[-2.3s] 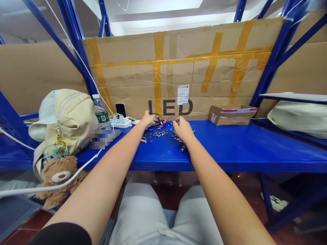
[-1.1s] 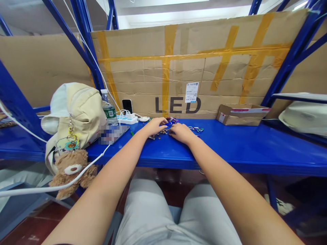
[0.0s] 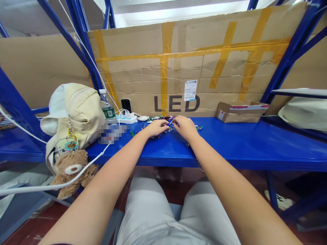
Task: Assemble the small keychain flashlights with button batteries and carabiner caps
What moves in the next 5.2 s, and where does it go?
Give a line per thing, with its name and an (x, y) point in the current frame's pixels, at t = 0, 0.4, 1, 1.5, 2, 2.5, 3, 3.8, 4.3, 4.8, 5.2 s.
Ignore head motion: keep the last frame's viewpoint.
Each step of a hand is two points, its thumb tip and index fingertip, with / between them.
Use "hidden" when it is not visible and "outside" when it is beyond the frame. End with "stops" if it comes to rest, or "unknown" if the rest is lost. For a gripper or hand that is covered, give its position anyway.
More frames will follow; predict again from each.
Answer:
blue mini flashlight body: (168, 126) (166, 125) (166, 126) (168, 126) (167, 126) (168, 126) (167, 125) (166, 126) (171, 126) (175, 122) (170, 122)
right hand: (174, 123)/(173, 123) (176, 125)/(174, 123) (173, 131)/(173, 131) (173, 126)/(172, 126) (176, 130)/(174, 129) (175, 123)/(175, 125) (180, 123)/(176, 122) (184, 128)/(182, 129) (177, 123)/(176, 123) (177, 123)/(179, 123) (175, 122)/(176, 125)

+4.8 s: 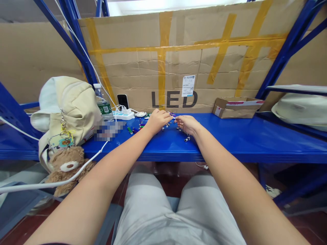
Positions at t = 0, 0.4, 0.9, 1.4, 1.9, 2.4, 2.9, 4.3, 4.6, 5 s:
blue mini flashlight body: (172, 118) (168, 118) (170, 118) (164, 118) (163, 118) (164, 119) (165, 118) (166, 117) (167, 119) (167, 122)
blue carabiner cap: hidden hidden hidden hidden hidden hidden (187, 117) (172, 120) stops
left hand: (171, 119)/(172, 120) (167, 120)/(169, 117) (170, 119)/(170, 118) (165, 119)/(166, 116) (166, 120)/(167, 116) (167, 121)/(167, 117) (168, 119)/(169, 117) (171, 117)/(172, 122) (172, 119)/(168, 124) (170, 123)/(169, 127)
right hand: (175, 118)/(176, 119) (173, 117)/(174, 120) (175, 116)/(177, 122) (196, 122)/(195, 118) (194, 122)/(190, 120) (192, 113)/(193, 116) (185, 115)/(185, 114) (171, 124)/(171, 123) stops

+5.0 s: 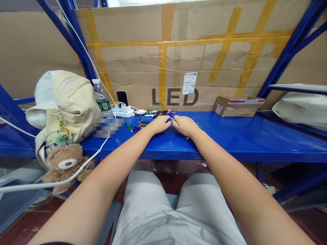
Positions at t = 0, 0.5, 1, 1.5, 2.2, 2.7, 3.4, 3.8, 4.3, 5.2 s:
blue mini flashlight body: (168, 120) (168, 120) (166, 113) (155, 113) hidden hidden hidden hidden hidden hidden
left hand: (171, 121)/(170, 124) (169, 123)/(170, 125) (169, 116)/(169, 116) (155, 109)/(157, 108) (148, 123)/(149, 124) (150, 122)/(149, 124) (149, 122)/(151, 123) (148, 122)/(150, 122) (146, 122)/(148, 121) (166, 122)/(166, 119)
right hand: (173, 120)/(175, 122) (173, 120)/(175, 121) (175, 119)/(176, 122) (179, 118)/(182, 122) (175, 123)/(176, 125) (168, 128)/(164, 128) (169, 127)/(165, 129) (166, 125)/(163, 125) (165, 129)/(164, 127) (169, 117)/(170, 117)

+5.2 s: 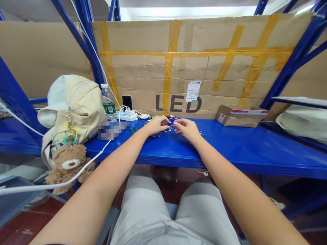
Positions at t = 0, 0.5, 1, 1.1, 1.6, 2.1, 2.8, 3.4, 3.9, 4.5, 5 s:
purple mini flashlight body: (168, 122) (165, 120) (163, 118) (162, 116) (162, 118) (163, 121) stops
left hand: (169, 127)/(169, 125) (172, 130)/(172, 128) (165, 121)/(165, 115) (163, 120)/(163, 113) (163, 120)/(164, 116) (165, 124)/(166, 120) (166, 128)/(168, 122) (166, 128)/(169, 124) (166, 128)/(166, 127) (166, 128)/(168, 126) (164, 126)/(167, 124)
right hand: (172, 123)/(173, 123) (172, 124)/(171, 123) (169, 126)/(167, 125) (166, 128)/(166, 128) (165, 131)/(164, 131) (167, 124)/(167, 125) (168, 123)/(167, 123) (168, 124)/(167, 123) (167, 124)/(168, 124) stops

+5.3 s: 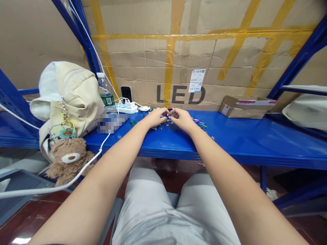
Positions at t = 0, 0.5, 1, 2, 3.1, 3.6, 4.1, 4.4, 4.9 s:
purple mini flashlight body: (165, 114) (165, 114) (165, 114) (165, 115) (173, 112) (168, 113) (170, 116) (174, 111) (169, 114)
left hand: (166, 117)/(169, 116) (166, 117)/(170, 114) (166, 116)/(171, 114) (167, 117)/(171, 115) (173, 115)/(173, 115) (172, 114)/(174, 113) (172, 118)/(173, 118) (174, 116)/(175, 116) (172, 115)/(174, 115)
right hand: (171, 118)/(169, 116) (171, 117)/(170, 114) (171, 116)/(170, 114) (186, 121)/(183, 120) (173, 112)/(176, 116) (176, 114)/(174, 115) (174, 116)/(175, 121) (176, 113)/(178, 119) (175, 115)/(175, 116)

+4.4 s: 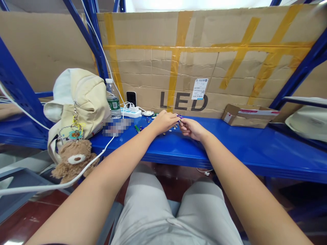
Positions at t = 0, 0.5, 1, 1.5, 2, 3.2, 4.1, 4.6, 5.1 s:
purple mini flashlight body: (177, 118) (173, 120) (176, 119) (173, 121) stops

